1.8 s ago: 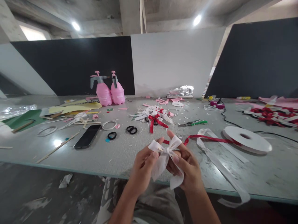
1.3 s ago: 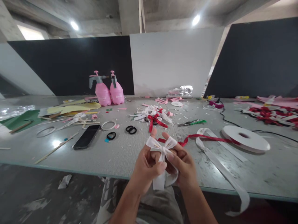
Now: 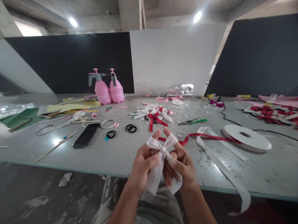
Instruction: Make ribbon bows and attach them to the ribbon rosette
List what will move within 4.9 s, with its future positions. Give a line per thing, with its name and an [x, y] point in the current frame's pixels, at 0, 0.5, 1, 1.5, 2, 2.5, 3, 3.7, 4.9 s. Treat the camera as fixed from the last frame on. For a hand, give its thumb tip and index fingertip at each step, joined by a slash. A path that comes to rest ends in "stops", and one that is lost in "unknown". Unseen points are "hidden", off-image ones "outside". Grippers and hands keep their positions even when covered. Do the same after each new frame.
white ribbon bow: [163, 150] [163, 151] [159, 145] [160, 148] [162, 150] [160, 149] [159, 131] [159, 118] [157, 122]
left hand: [161, 157]/[161, 136] [162, 149]/[160, 137] [159, 146]/[157, 136] [158, 150]/[161, 140] [159, 145]/[156, 146] [156, 140]/[154, 148] [152, 117]/[154, 120] [159, 119]/[157, 122] [157, 121]/[154, 125]
right hand: [172, 159]/[162, 131] [170, 158]/[161, 135] [168, 151]/[169, 141] [161, 151]/[162, 152] [162, 154]/[161, 150] [158, 152]/[163, 157] [159, 133]/[167, 138] [158, 118]/[160, 120] [158, 121]/[158, 122]

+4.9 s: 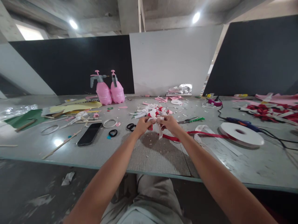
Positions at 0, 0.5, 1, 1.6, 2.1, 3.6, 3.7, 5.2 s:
white ribbon bow: [156, 121] [156, 118] [157, 117] [160, 119] [157, 122] [159, 119] [158, 119] [152, 116]
left hand: [156, 120]/[154, 123] [156, 121]/[155, 121] [155, 118]/[151, 124] [137, 109]/[139, 113] [158, 121]/[156, 123] [143, 112]/[141, 109] [148, 115]/[147, 111] [154, 116]/[151, 119]
right hand: [157, 119]/[157, 121] [159, 116]/[160, 121] [157, 119]/[159, 121] [163, 117]/[162, 116] [162, 120]/[159, 115] [160, 119]/[161, 121] [159, 119]/[161, 121] unknown

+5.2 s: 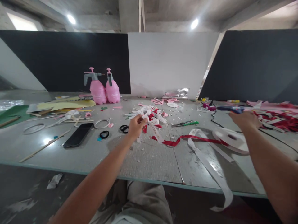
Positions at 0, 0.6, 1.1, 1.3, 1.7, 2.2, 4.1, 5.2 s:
white ribbon bow: [146, 118] [139, 119] [141, 118] [141, 119] [141, 119] [140, 119] [144, 117] [143, 114]
blue hot glue gun: hidden [158, 115] [158, 117] [157, 117] [157, 117] [158, 116] [187, 118] [194, 119]
left hand: [148, 119]/[145, 121] [139, 118]/[138, 122] [141, 117]/[140, 122] [141, 118]/[141, 122] [140, 118]/[140, 122] [140, 117]/[140, 122] [141, 118]/[139, 119] [138, 114]/[138, 116]

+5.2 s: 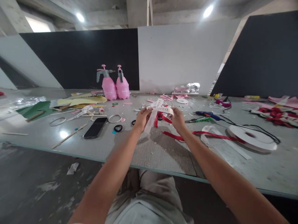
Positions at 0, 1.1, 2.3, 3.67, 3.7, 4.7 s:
white ribbon bow: [156, 108] [146, 110] [152, 115] [156, 114] stops
black hair tie: hidden [168, 113] [159, 120] stops
left hand: [152, 109]/[152, 111] [145, 108]/[143, 110] [152, 113]/[150, 116] [158, 117]/[154, 114] [157, 117]/[153, 113] [158, 117]/[156, 119]

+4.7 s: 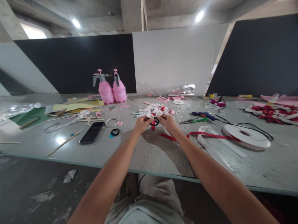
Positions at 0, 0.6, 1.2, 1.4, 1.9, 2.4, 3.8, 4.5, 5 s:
red ribbon strip: [195, 133] [195, 133] [195, 133] [195, 133] [195, 133] [195, 133] hidden [159, 120] [158, 121]
long white ribbon strip: [218, 160] [218, 160] [218, 160] [218, 160] [218, 160] [218, 160] [218, 160] [222, 166] [207, 155]
left hand: [154, 119]/[152, 121] [153, 118]/[151, 123] [153, 118]/[152, 121] [150, 116]/[149, 117] [150, 119]/[153, 117] [146, 113]/[144, 113] [155, 117]/[153, 124] [160, 119]/[161, 123] [161, 123]/[160, 125]
right hand: [157, 117]/[158, 121] [156, 119]/[157, 122] [156, 118]/[157, 119] [159, 116]/[160, 111] [155, 118]/[156, 121] [154, 120]/[155, 122] unknown

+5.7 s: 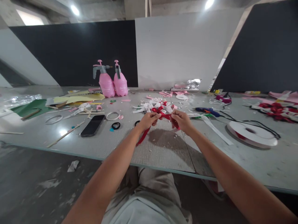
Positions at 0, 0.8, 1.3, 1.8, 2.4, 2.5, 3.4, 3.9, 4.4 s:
red ribbon strip: [164, 116] [165, 115] [166, 115] [166, 119] [166, 124] [167, 124] [165, 120] [165, 117] [165, 121]
left hand: [162, 114]/[160, 121] [163, 115]/[158, 119] [162, 116]/[159, 118] [164, 120]/[163, 122] [165, 124]/[164, 125] [166, 125]/[165, 126] [164, 119]/[162, 122] [153, 111]/[153, 110] [165, 120]/[165, 122]
right hand: [170, 116]/[172, 119] [172, 116]/[171, 116] [171, 115]/[167, 113] [165, 120]/[165, 121] [169, 125]/[165, 124] [169, 125]/[165, 125] [166, 118]/[166, 123] [175, 113]/[179, 118] [167, 119]/[165, 118]

